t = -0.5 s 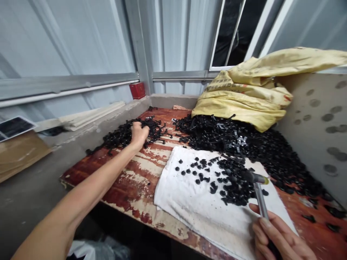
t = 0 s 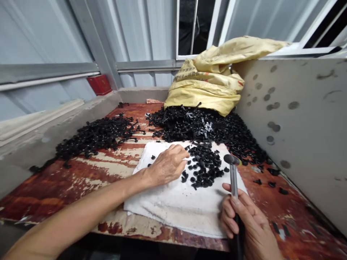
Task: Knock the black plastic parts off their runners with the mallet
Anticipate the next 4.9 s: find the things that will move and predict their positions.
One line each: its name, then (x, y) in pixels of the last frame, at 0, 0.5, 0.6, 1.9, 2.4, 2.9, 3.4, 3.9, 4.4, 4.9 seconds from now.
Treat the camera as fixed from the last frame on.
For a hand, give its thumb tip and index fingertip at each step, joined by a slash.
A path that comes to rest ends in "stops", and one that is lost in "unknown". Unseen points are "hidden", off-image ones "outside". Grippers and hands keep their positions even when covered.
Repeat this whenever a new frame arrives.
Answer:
mallet with metal shaft and black grip: (235, 199) (240, 205) stops
left hand: (186, 160)/(190, 161) (206, 185)/(211, 182) (199, 185)/(205, 184) (184, 200)/(184, 176) (169, 195)/(170, 179) (167, 197)/(169, 181) (169, 195)/(172, 179) (168, 195)/(170, 181) (164, 203)/(168, 189) (160, 175)/(165, 175)

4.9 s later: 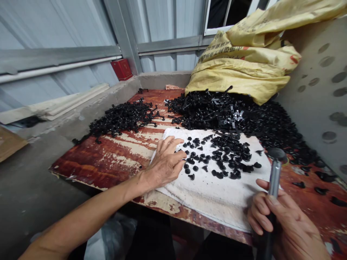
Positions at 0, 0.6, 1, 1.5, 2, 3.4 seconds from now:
left hand: (179, 159)/(184, 160) (168, 161)/(170, 163) (174, 174)/(178, 175) (189, 158)/(192, 163) (188, 159)/(192, 164) (176, 162)/(184, 168)

